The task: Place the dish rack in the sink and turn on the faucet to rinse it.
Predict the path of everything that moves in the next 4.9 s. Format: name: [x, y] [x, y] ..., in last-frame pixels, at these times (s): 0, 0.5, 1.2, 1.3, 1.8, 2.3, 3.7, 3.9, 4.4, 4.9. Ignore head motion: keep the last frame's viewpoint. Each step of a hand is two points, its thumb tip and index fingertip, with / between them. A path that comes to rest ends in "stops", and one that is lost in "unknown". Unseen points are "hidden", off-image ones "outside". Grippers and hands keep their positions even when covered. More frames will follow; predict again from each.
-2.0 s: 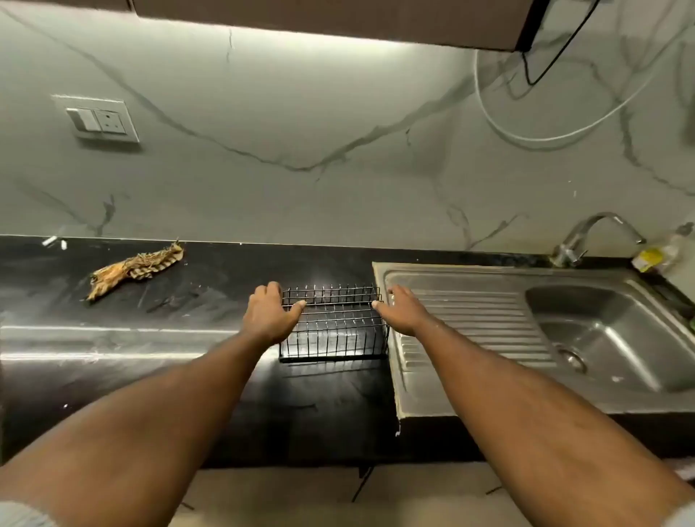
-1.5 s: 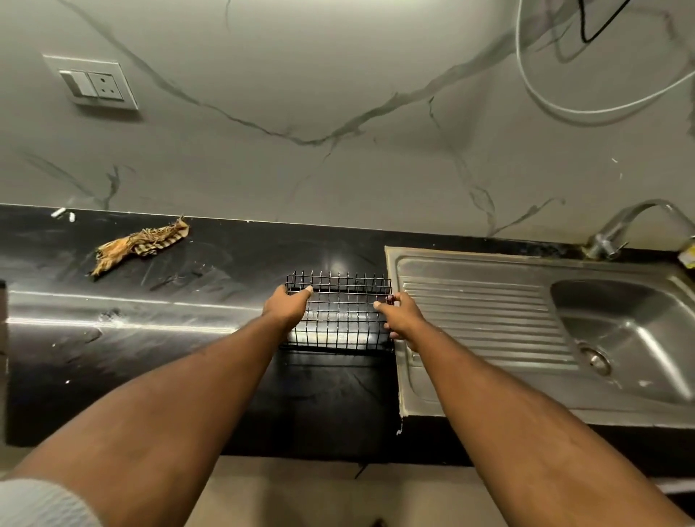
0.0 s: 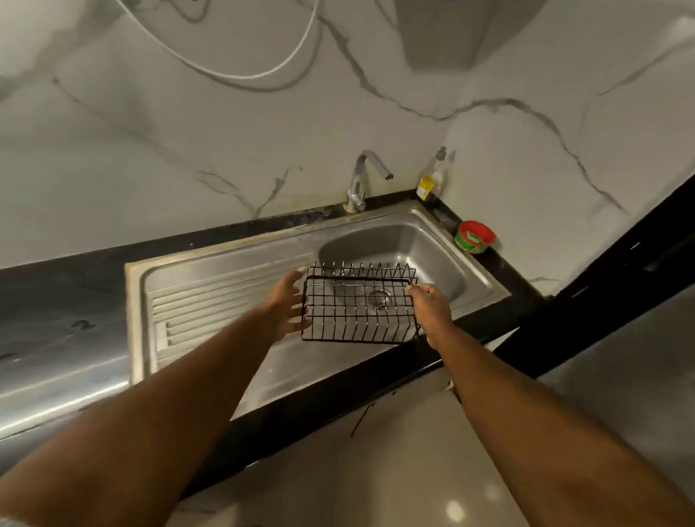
black wire dish rack: [359, 304] [391, 253] [385, 255] [384, 256] [381, 264] [382, 266] [379, 268] [379, 264] [388, 234] [395, 221]
left hand: [306, 272]/[304, 293] [350, 229]/[357, 249] [354, 239]/[353, 260] [353, 241]/[353, 262] [350, 254]/[349, 276] [352, 238]/[343, 258] [352, 270]/[345, 288] [348, 260]/[335, 283] [357, 218]/[350, 244] [340, 229]/[350, 238]
right hand: [411, 289]/[411, 291] [431, 249]/[429, 252] [409, 253]/[408, 255] [407, 254]/[406, 255] [400, 264]/[399, 264] [368, 198]/[362, 207] [395, 253]/[400, 266] [395, 247]/[398, 264] [402, 220]/[402, 239] [352, 214]/[359, 206]

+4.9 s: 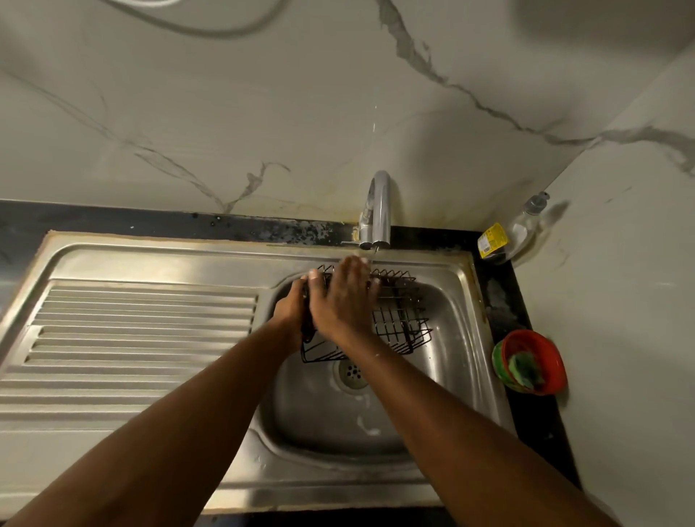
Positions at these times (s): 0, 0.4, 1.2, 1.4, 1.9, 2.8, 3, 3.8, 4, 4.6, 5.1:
black wire dish rack: [369, 314] [353, 301] [354, 300] [353, 303] [355, 304] [350, 322] [349, 324] [356, 320] [348, 319] [349, 327] [334, 322]
left hand: [305, 277]/[321, 290] [294, 270]/[305, 287] [292, 272]/[300, 287] [295, 274]/[301, 293] [296, 275]/[302, 292] [308, 278]/[319, 295] [303, 292]/[306, 302] [337, 270]/[344, 288] [331, 260]/[341, 289] [351, 267]/[347, 297] [317, 261]/[323, 289]
right hand: [316, 270]/[347, 251] [346, 266]/[351, 236] [380, 248]/[410, 241] [403, 257]/[428, 261] [358, 259]/[384, 241] [325, 288]/[342, 263] [356, 298]/[366, 292] [362, 262]/[356, 275] [361, 268]/[356, 290] [362, 273]/[379, 291] [339, 278]/[361, 283]

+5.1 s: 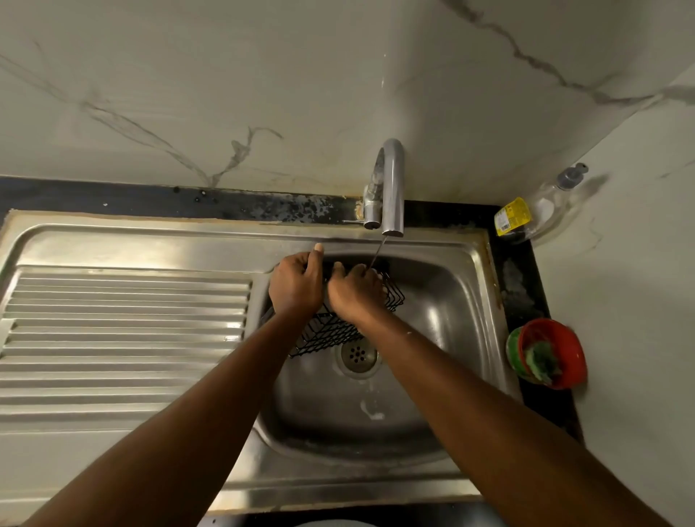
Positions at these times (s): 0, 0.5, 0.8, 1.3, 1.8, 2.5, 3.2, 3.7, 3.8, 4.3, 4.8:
black wire dish rack: [337, 317] [343, 310] [343, 309] [355, 308] [344, 302] [341, 305] [343, 304] [334, 299] [331, 299] [343, 300] [345, 308]
left hand: [317, 245]/[323, 276] [344, 256]/[341, 281] [342, 253]/[336, 267] [321, 279]/[316, 312] [320, 242]/[331, 284] [307, 250]/[324, 280] [307, 238]/[326, 272] [281, 245]/[299, 271] [279, 250]/[301, 273] [303, 247]/[315, 257] [318, 235]/[323, 270]
right hand: [342, 263]/[365, 266] [382, 276]/[375, 291] [389, 263]/[388, 286] [387, 233]/[404, 245] [331, 250]/[357, 242] [334, 237]/[374, 238] [351, 218]/[380, 245] [362, 228]/[363, 253] [361, 229]/[357, 254] [372, 245]/[363, 262] [333, 261]/[342, 254]

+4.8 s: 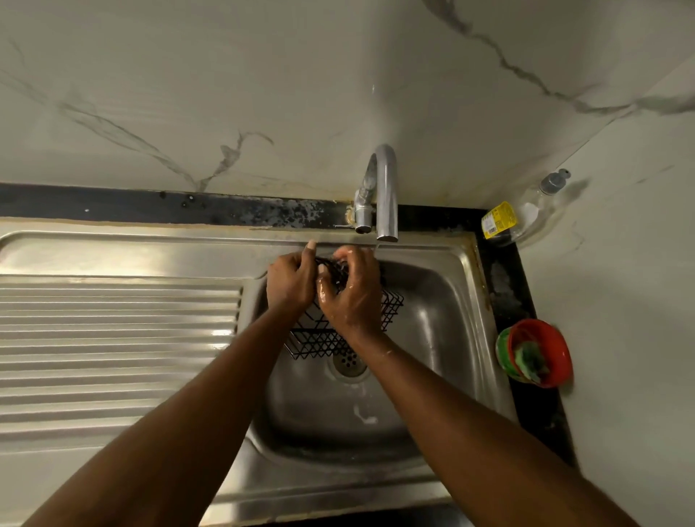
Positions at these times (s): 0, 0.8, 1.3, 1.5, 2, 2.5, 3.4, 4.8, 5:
black wire dish rack: [339, 313] [343, 319] [343, 315] [333, 316] [334, 320] [335, 317] [339, 329] [352, 302] [350, 306]
left hand: [310, 240]/[316, 275] [293, 249]/[309, 277] [315, 257]/[316, 281] [298, 260]/[302, 285] [287, 269]/[299, 286] [302, 261]/[305, 283] [309, 276]/[304, 287] [349, 253]/[347, 285] [335, 248]/[344, 286]
right hand: [326, 266]/[335, 259] [318, 260]/[344, 264] [375, 269]/[374, 288] [367, 267]/[370, 292] [308, 297]/[321, 273] [352, 289]/[364, 272] [394, 287]/[391, 304] [389, 258]/[398, 255] [372, 243]/[391, 256]

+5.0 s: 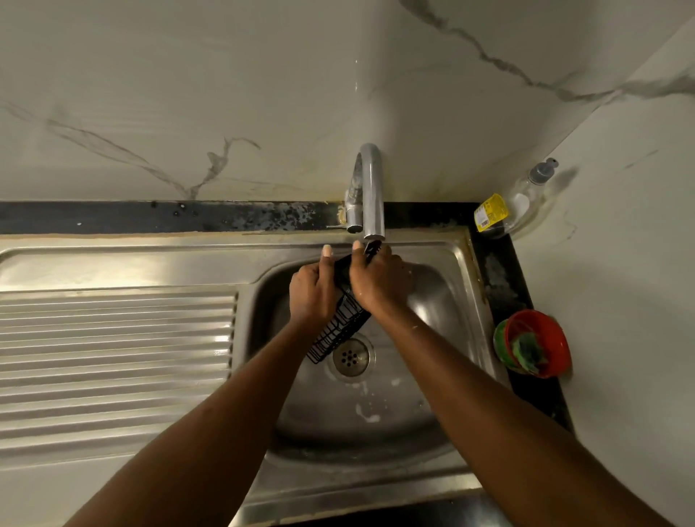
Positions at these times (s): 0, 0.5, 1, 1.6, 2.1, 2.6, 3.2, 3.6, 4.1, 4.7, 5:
black wire dish rack: [344, 306] [331, 309] [339, 305] [344, 312] [343, 315] [325, 318] [332, 314] [328, 322] [354, 317] [336, 321] [343, 319]
left hand: [327, 248]/[337, 286] [322, 241]/[325, 279] [302, 262]/[309, 297] [334, 249]/[333, 283] [285, 274]/[298, 292] [275, 275]/[289, 309] [286, 260]/[295, 293] [300, 268]/[300, 291] [289, 290]/[296, 289] [295, 268]/[296, 293] [311, 266]/[299, 287]
right hand: [364, 242]/[384, 254] [343, 252]/[373, 236] [371, 255]/[358, 284] [362, 254]/[366, 271] [310, 270]/[342, 260] [348, 277]/[378, 278] [344, 258]/[373, 257] [380, 269]/[378, 270] [285, 295]/[313, 267] [343, 293]/[371, 301] [309, 300]/[328, 271]

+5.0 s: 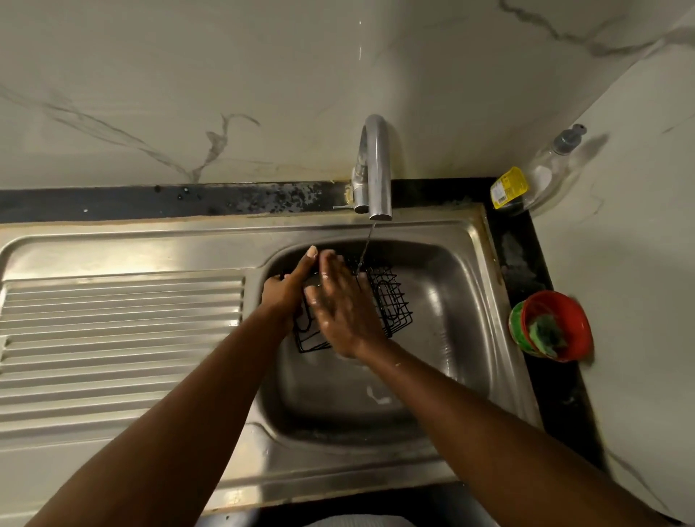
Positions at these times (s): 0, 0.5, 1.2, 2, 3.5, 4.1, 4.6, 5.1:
black wire dish rack: [351, 302] [356, 303] [354, 300] [355, 300] [352, 299] [356, 309] [362, 315] [374, 320]
left hand: [317, 249]/[307, 270] [319, 247]/[304, 268] [325, 240]/[302, 259] [328, 236]/[302, 259] [306, 242]/[292, 278] [336, 272]/[311, 288] [318, 298]/[324, 312] [326, 259]/[322, 264]
right hand: [315, 283]/[335, 253] [346, 275]/[357, 255] [357, 288]/[367, 270] [350, 298]/[357, 273] [379, 316]/[391, 278] [409, 295]/[411, 292] [427, 279]/[413, 303] [385, 263]/[401, 240]

